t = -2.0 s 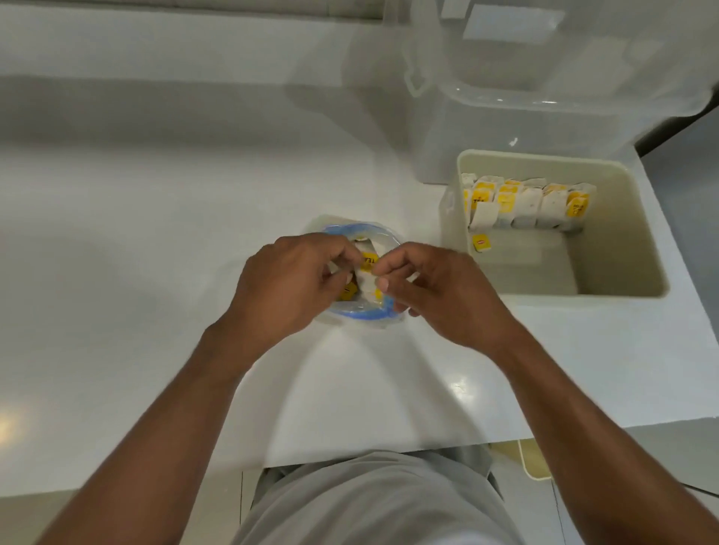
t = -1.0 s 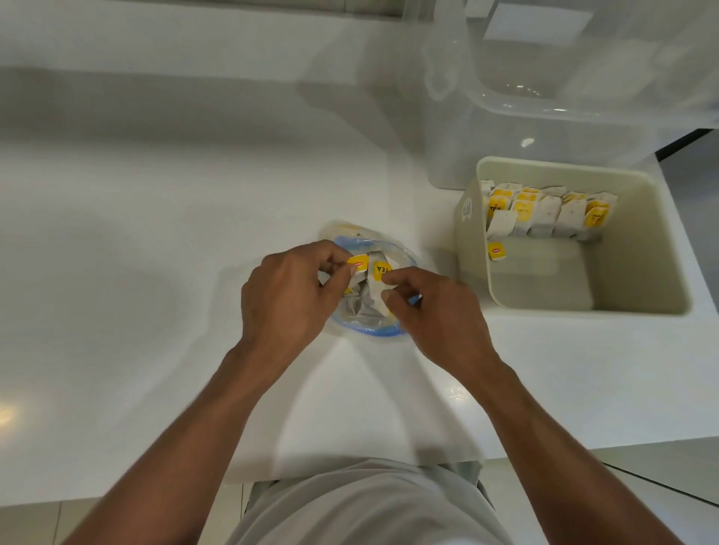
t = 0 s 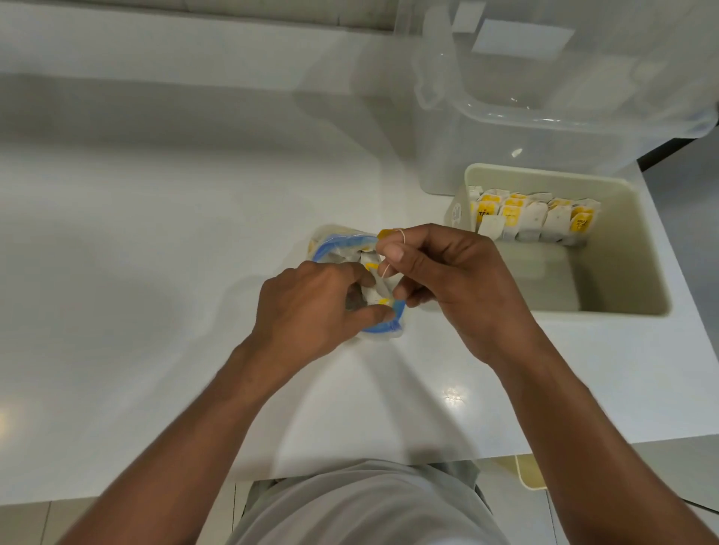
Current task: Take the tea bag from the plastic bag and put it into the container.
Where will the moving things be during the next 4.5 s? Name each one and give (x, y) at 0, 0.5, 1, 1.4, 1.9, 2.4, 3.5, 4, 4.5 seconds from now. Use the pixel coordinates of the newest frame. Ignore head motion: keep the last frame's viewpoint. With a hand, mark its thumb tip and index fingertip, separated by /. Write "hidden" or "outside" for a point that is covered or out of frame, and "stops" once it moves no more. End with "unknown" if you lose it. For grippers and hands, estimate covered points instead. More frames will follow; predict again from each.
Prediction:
white tea bag with dangling yellow tag: (376, 289) (371, 280) (373, 289) (377, 267) (412, 239) (404, 249) (404, 255) (412, 255) outside
tea bag with yellow TEA label: hidden hidden hidden hidden hidden (375, 270) (359, 255) (387, 240) (621, 154)
left hand: (392, 302)/(368, 285) (378, 285)/(367, 277) (379, 290)/(363, 286) (390, 269)/(363, 269) (362, 274)/(359, 267) (365, 257)/(360, 261) (359, 238)/(369, 223) (393, 229)/(397, 203) (631, 145)/(654, 111)
right hand: (392, 248)/(381, 250) (402, 258)/(396, 257) (377, 289)/(373, 271) (381, 272)/(376, 258) (433, 217)/(404, 208) (418, 244)/(399, 228) (411, 258)/(405, 253) (414, 249)/(418, 241) outside

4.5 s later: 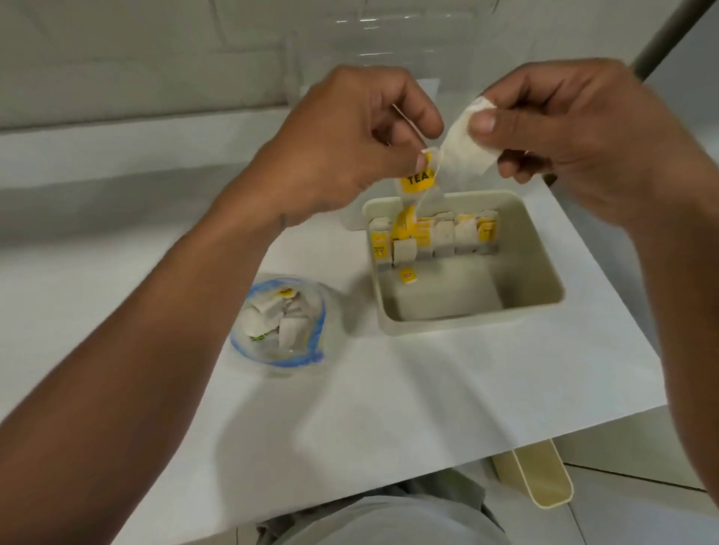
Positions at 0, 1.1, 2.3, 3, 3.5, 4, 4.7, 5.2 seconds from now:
white tea bag with dangling yellow tag: (466, 144) (467, 243) (447, 249) (444, 246) hidden hidden (414, 245) (414, 245)
tea bag with yellow TEA label: (419, 180) (428, 254) (424, 252) (424, 249) hidden hidden (395, 249) (395, 249)
plain white tea bag: hidden hidden hidden hidden hidden hidden (293, 329) (285, 302)
left hand: (421, 172)/(429, 144) (430, 237)/(437, 237) (423, 229)/(429, 232) (440, 258)/(406, 247) (443, 247)/(428, 238) (357, 277)/(348, 274) (289, 329)/(291, 309) (282, 299)/(280, 289)
right hand: (475, 129)/(470, 127) (475, 230)/(467, 229) (458, 228)/(442, 228) (453, 249)/(450, 239) (445, 253)/(453, 254) (372, 283)/(379, 283) (305, 330)/(306, 313) (300, 325)/(289, 284)

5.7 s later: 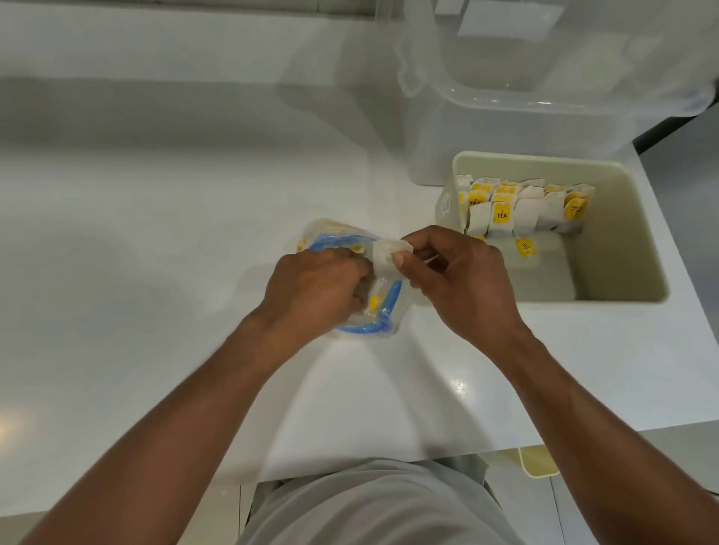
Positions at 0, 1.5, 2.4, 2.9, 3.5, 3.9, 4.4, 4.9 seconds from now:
plain white tea bag: (389, 257) (393, 264) (484, 250) (596, 248) (581, 235) (572, 230) (575, 233) (570, 221)
plain white tea bag: hidden (360, 256) (453, 234) (564, 226) (566, 222) (548, 219) (572, 224) (547, 216)
left hand: (368, 286)/(369, 275) (355, 240)/(364, 242) (456, 225)/(472, 226) (570, 213)/(579, 210) (567, 220)/(574, 215) (552, 206)/(557, 201) (567, 215)/(572, 213) (554, 193)/(552, 181)
right hand: (399, 251)/(398, 253) (394, 268)/(398, 269) (501, 245)/(505, 239) (622, 231)/(619, 228) (609, 212)/(597, 215) (611, 201)/(602, 205) (627, 210)/(619, 211) (621, 208)/(612, 206)

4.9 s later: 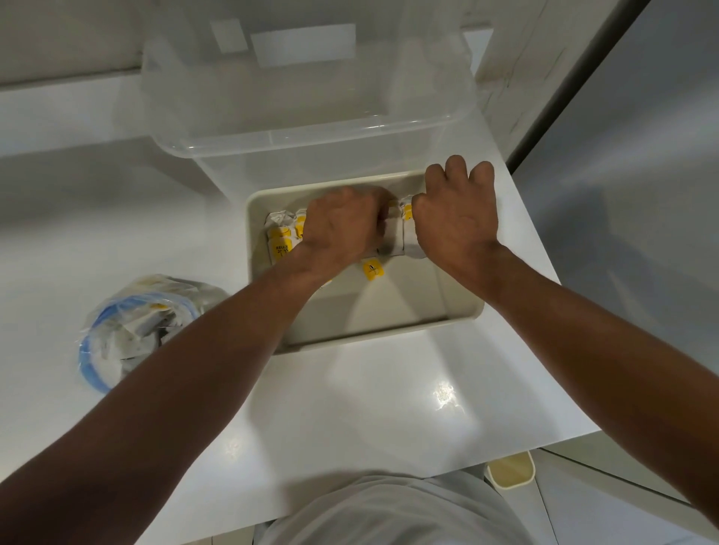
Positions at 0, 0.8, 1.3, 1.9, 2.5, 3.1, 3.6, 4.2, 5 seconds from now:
white tea bag: hidden hidden hidden hidden hidden (171, 346) (158, 320) (173, 330) (159, 338)
left hand: (379, 214)/(382, 199) (382, 256)/(393, 239) (367, 257)/(368, 243) (194, 304)/(199, 302) (144, 363)/(156, 335) (159, 343)/(159, 338) (137, 351)/(156, 329) (123, 334)/(123, 335) (106, 333)/(104, 314)
right hand: (442, 221)/(438, 219) (411, 260)/(405, 258) (388, 255)/(393, 246) (220, 327)/(219, 327) (170, 356)/(186, 349) (167, 358)/(181, 329) (165, 322)/(173, 331) (186, 331)/(175, 321) (149, 334)/(152, 336)

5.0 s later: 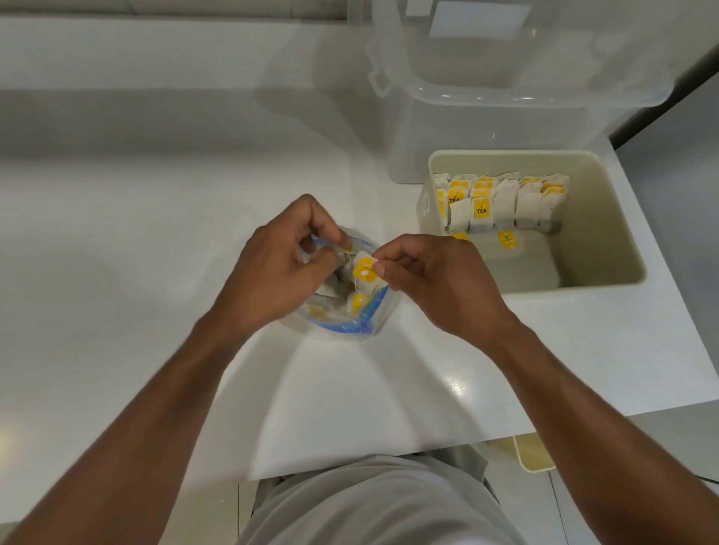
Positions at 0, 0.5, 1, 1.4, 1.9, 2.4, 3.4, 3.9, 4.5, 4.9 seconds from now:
white tea bag: (382, 265) (389, 262) (368, 255) (385, 269) (464, 253) (515, 219) (471, 247) (466, 227) (460, 223) (460, 223)
tea bag with yellow tag: (364, 271) (335, 244) (341, 254) (360, 251) (439, 244) (488, 217) (457, 237) (441, 233) stops
left hand: (344, 254)/(346, 235) (327, 231)/(328, 233) (338, 232)/(343, 234) (363, 244)/(359, 245) (440, 240)/(437, 232) (482, 198)/(489, 197) (442, 199)/(451, 200) (459, 183)/(449, 185) (457, 168)/(448, 179) (449, 220)/(454, 213)
right hand: (376, 260)/(373, 263) (389, 256)/(386, 242) (374, 256)/(375, 244) (396, 269)/(383, 256) (476, 241)/(476, 233) (530, 211)/(533, 200) (483, 231)/(484, 225) (491, 221)/(497, 216) (482, 246)/(473, 237) (474, 233)/(488, 223)

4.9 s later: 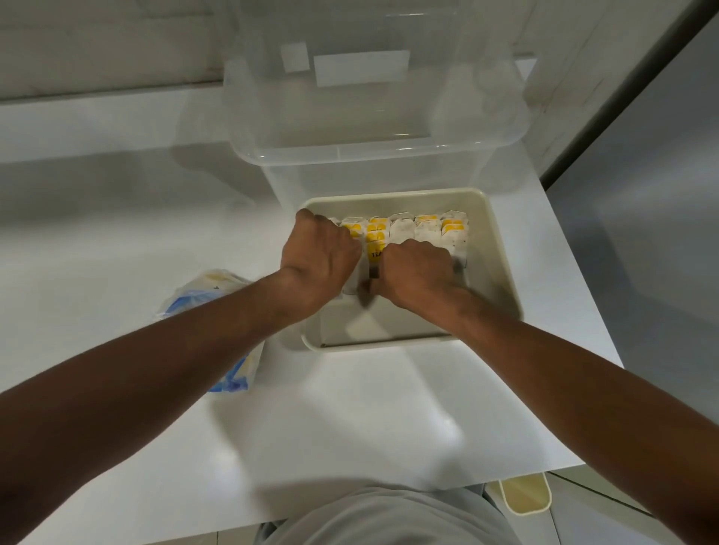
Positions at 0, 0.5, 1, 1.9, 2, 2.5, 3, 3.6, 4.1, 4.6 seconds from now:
tea bag with printed yellow tag: hidden hidden hidden hidden hidden (220, 337) (202, 321) (196, 323) (207, 322) (210, 342)
left hand: (337, 265)/(333, 261) (349, 251)/(324, 240) (328, 272)/(313, 266) (206, 350)/(199, 338) (201, 358)/(199, 343) (180, 366)/(180, 331) (178, 351)/(180, 341) (182, 331)/(190, 304) (182, 324)/(183, 303) (188, 341)/(205, 324)
right hand: (366, 276)/(386, 265) (382, 285)/(378, 272) (378, 283)/(368, 262) (218, 350)/(205, 340) (214, 351)/(204, 339) (223, 345)/(227, 319) (204, 328)/(220, 316) (209, 340)/(209, 339) (217, 308)/(214, 313) (218, 324)/(217, 330)

